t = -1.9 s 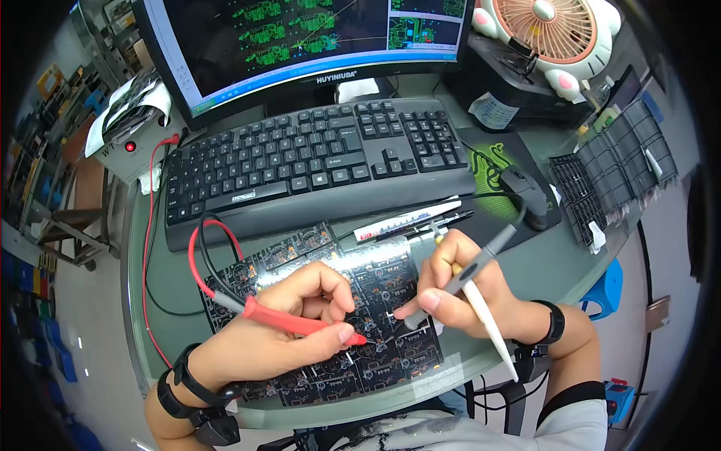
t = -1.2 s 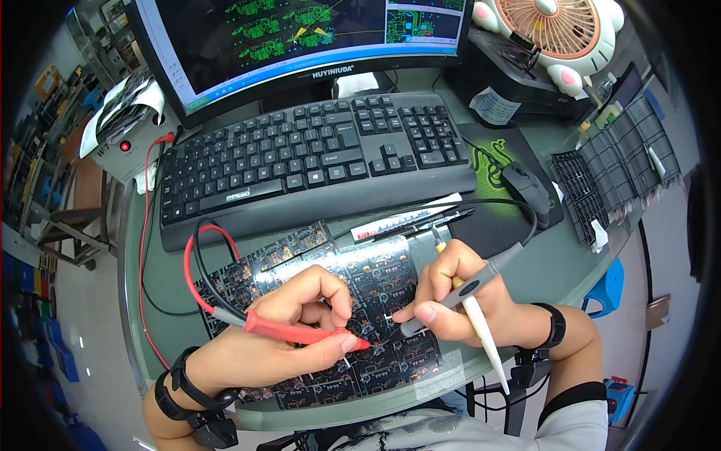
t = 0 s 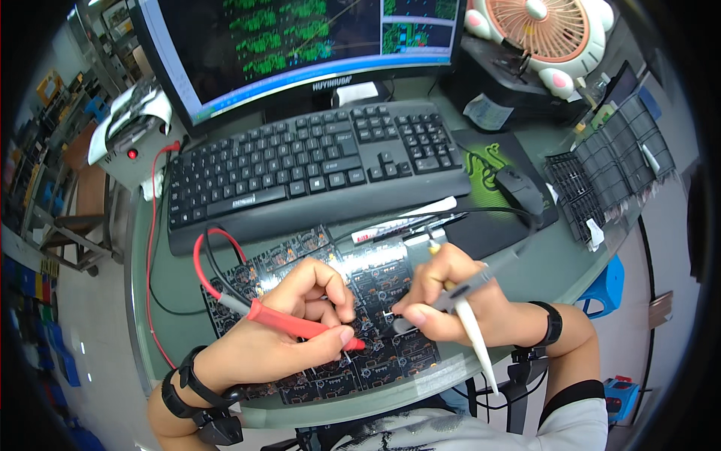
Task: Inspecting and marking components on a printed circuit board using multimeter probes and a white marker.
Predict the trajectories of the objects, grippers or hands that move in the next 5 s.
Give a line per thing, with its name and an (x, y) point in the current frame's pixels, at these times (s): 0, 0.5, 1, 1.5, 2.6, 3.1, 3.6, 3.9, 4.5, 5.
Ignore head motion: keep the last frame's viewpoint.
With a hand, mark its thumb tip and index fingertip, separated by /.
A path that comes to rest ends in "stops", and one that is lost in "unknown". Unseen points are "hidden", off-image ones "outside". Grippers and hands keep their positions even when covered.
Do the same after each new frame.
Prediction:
red multimeter probe: (295, 326) (210, 269) (202, 255) (197, 258) (185, 276) (199, 270) (213, 274) (223, 263) (228, 272) (201, 276)
gray multimeter probe: (447, 299) (221, 238) (204, 235) (204, 243) (178, 249) (193, 241) (205, 251) (227, 247) (226, 253) (197, 254)
white-handled craft knife: (465, 316) (461, 207) (449, 216) (452, 218) (520, 240) (561, 225) (542, 245) (486, 332) (490, 318) (480, 262)
black circuit board panel: (327, 316) (327, 316) (308, 299) (291, 290) (429, 121) (573, 188) (578, 195) stops
left hand: (352, 334)/(341, 303) (230, 246)/(247, 288) (217, 251)/(243, 274) (210, 241)/(242, 260) (178, 242)/(224, 215) (193, 231)/(234, 220) (210, 238)/(254, 244) (226, 234)/(275, 242) (234, 248)/(287, 254) (199, 250)/(252, 264)
right hand: (404, 318)/(429, 296) (432, 169)/(434, 164) (422, 183)/(432, 180) (427, 183)/(434, 178) (489, 195)/(468, 166) (558, 216)/(569, 200) (536, 222)/(546, 203) (453, 334)/(477, 307) (437, 315)/(456, 292) (432, 230)/(441, 232)

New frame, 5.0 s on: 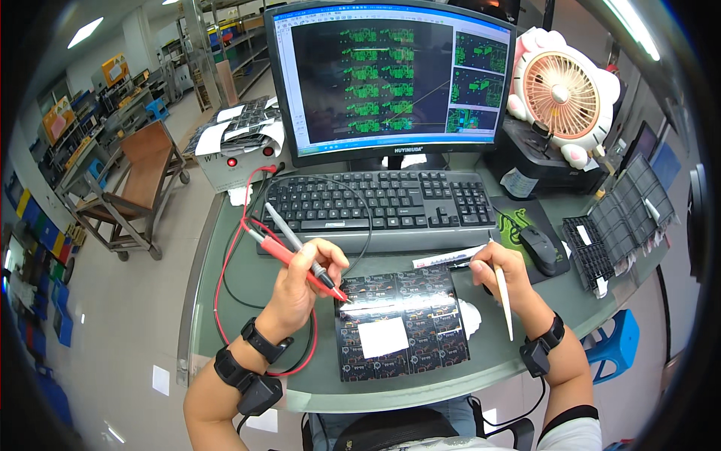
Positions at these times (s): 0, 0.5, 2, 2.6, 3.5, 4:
red multimeter probe: (299, 265) (322, 274) (345, 309) (351, 306) (298, 256) (355, 332)
gray multimeter probe: (301, 248) (317, 258) (339, 283) (346, 283) (296, 243) (354, 303)
white-handled craft knife: (502, 291) (502, 298) (494, 222) (500, 221) (462, 293) (467, 288)
left hand: (307, 244)/(340, 265) (355, 274)/(357, 266) (384, 326)/(381, 310) (384, 322)/(382, 308) (296, 232)/(334, 241) (378, 322)/(403, 307)
right hand: (470, 264)/(476, 268) (469, 276)/(476, 273) (475, 200)/(473, 201) (491, 203)/(494, 203) (436, 299)/(439, 269) (442, 288)/(443, 261)

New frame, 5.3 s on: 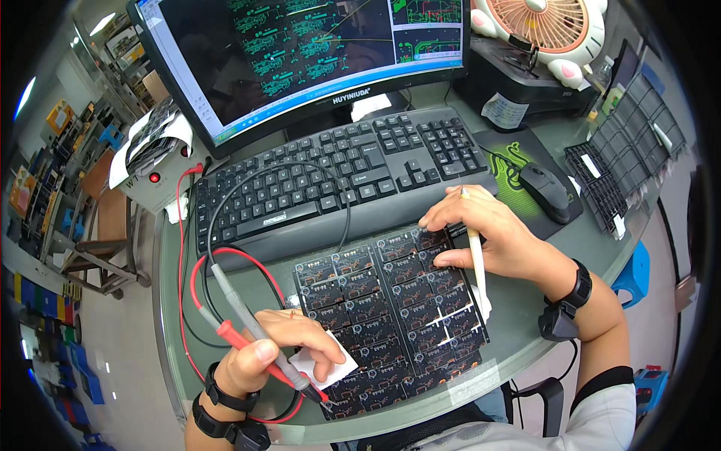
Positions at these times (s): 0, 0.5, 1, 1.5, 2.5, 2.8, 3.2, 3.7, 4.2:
white-handled craft knife: (475, 248) (471, 251) (471, 261) (471, 263) (475, 248) (472, 250) stops
black circuit board panel: (389, 307) (390, 316) (388, 319) (387, 327) (387, 318) stops
left hand: (271, 339)/(340, 360) (272, 347)/(336, 362) (283, 359)/(335, 374) (285, 355)/(329, 376) (270, 333)/(332, 360) (274, 334)/(333, 360) (277, 338)/(335, 365) (275, 338)/(336, 365) (270, 331)/(333, 364)
right hand: (439, 264)/(438, 229) (437, 269)/(435, 235) (435, 275)/(434, 242) (435, 276)/(431, 244) (438, 256)/(438, 230) stops

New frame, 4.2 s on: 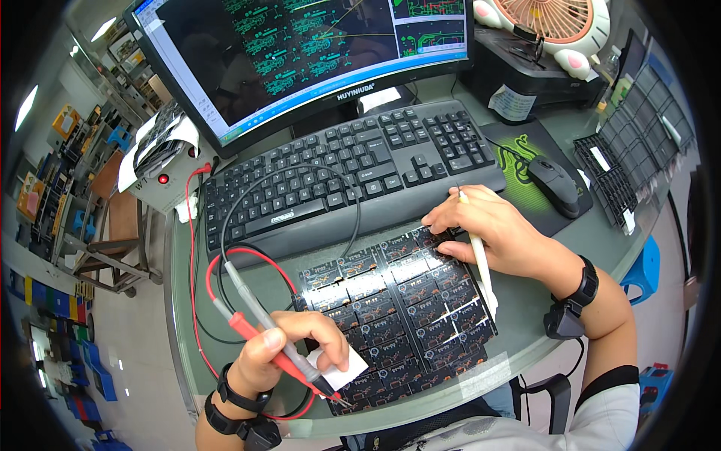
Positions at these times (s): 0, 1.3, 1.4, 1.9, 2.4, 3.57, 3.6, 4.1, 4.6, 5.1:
red multimeter probe: (275, 353) (183, 299) (182, 297) (221, 313) (230, 280) (338, 347) (334, 346) (332, 322) stops
gray multimeter probe: (270, 326) (171, 284) (171, 278) (209, 287) (220, 252) (387, 291) (415, 270) (505, 283) stops
white-handled craft knife: (478, 248) (414, 234) (371, 228) (336, 249) (462, 209) (492, 295) (511, 285) (532, 285) (525, 290) (525, 291)
black circuit board panel: (394, 310) (224, 216) (222, 215) (275, 241) (332, 260) (383, 319) stops
left hand: (276, 329)/(340, 360) (161, 257)/(178, 288) (158, 254)/(175, 285) (200, 265)/(214, 300) (220, 251)/(256, 243) (378, 333)/(375, 361) (378, 329)/(378, 356) (385, 332)/(370, 312) stops
right hand: (445, 253)/(441, 229) (368, 210)/(360, 202) (339, 225)/(334, 214) (267, 251)/(249, 217) (374, 211)/(373, 212) (392, 305)/(383, 286) (406, 286)/(402, 271) (483, 316)/(481, 304) (472, 322)/(482, 299) (470, 320)/(477, 303)

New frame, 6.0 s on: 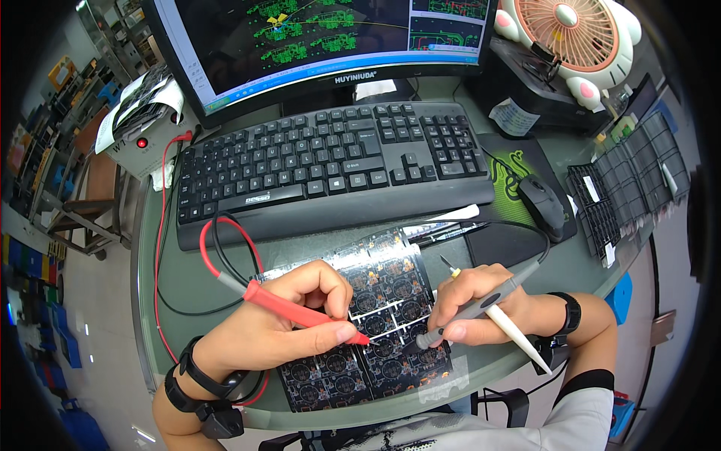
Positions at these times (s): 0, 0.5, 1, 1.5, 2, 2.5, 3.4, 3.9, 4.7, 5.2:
red multimeter probe: (297, 313) (301, 327) (301, 329) (297, 326) (299, 320) (302, 325) (308, 320) (305, 314) (282, 359) (283, 345)
gray multimeter probe: (477, 307) (480, 316) (478, 315) (473, 314) (472, 311) (476, 321) (451, 277) (279, 283) (278, 313) (296, 306)
white-handled craft knife: (499, 318) (495, 328) (494, 329) (488, 329) (487, 330) (488, 334) (477, 318) (467, 242) (448, 328) (476, 351)
white marker: (428, 224) (428, 224) (428, 224) (428, 224) (428, 224) (428, 224) (428, 224) (436, 227) (419, 266) (472, 317)
left hand: (350, 338)/(334, 313) (354, 349)/(341, 328) (355, 349)/(342, 328) (352, 345)/(339, 329) (351, 340)/(339, 323) (354, 340)/(341, 324) (362, 330)/(372, 288) (361, 330)/(347, 320) (330, 364)/(353, 392) (325, 364)/(325, 394)
right hand: (442, 343)/(444, 325) (438, 351)/(447, 331) (437, 350)/(445, 332) (432, 347)/(436, 326) (429, 346)/(434, 324) (431, 353)/(438, 331) (407, 316)/(421, 288) (449, 233)/(448, 212) (371, 328)/(377, 285) (413, 352)/(434, 328)

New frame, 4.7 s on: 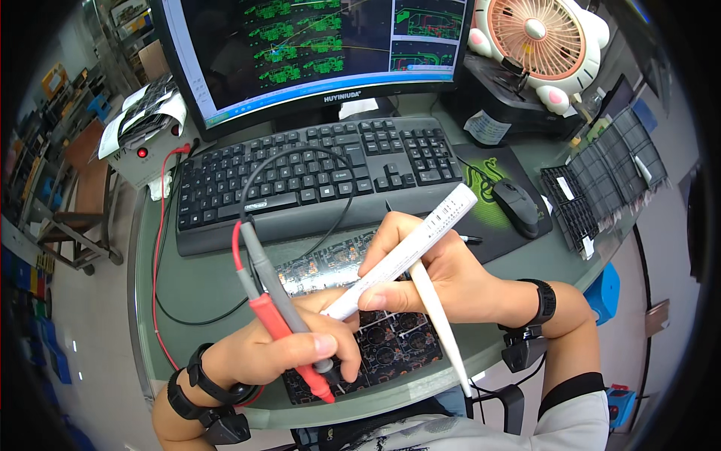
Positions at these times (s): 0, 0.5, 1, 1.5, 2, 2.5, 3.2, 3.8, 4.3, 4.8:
red multimeter probe: (286, 343) (284, 334) (286, 336) (284, 334) (205, 276) (204, 291) (253, 301) (183, 348) (307, 372) (301, 359)
gray multimeter probe: (282, 300) (295, 298) (299, 301) (295, 298) (201, 245) (196, 254) (241, 267) (152, 319) (289, 336) (295, 321)
white-handled craft knife: (433, 304) (462, 330) (446, 335) (453, 331) (468, 297) (451, 281) (487, 282) (420, 231) (415, 238) (430, 235)
black circuit board panel: (351, 316) (351, 316) (351, 316) (351, 316) (351, 316) (352, 315) (395, 313) (368, 275) (383, 278) (377, 274)
white marker: (403, 253) (454, 300) (440, 312) (446, 304) (441, 255) (433, 247) (446, 169) (399, 182) (394, 191) (415, 176)
white marker cap: (327, 317) (338, 323) (341, 324) (338, 321) (222, 233) (229, 237) (206, 246) (178, 256) (338, 307) (339, 322)
left hand: (331, 340)/(352, 375) (326, 347)/(325, 382) (330, 352)/(327, 384) (326, 347)/(326, 380) (212, 231)/(247, 277) (196, 231)/(240, 283) (236, 241)/(289, 309) (130, 290)/(241, 328) (353, 368)/(364, 349) (334, 356)/(348, 365)
right hand: (365, 308)/(368, 272) (404, 335)/(422, 314) (388, 338)/(408, 321) (393, 332)/(410, 316) (407, 282)/(415, 275) (401, 266)/(403, 270) (441, 208)/(430, 188) (381, 212)/(382, 190) (381, 218)/(380, 200) (381, 206)/(388, 177)

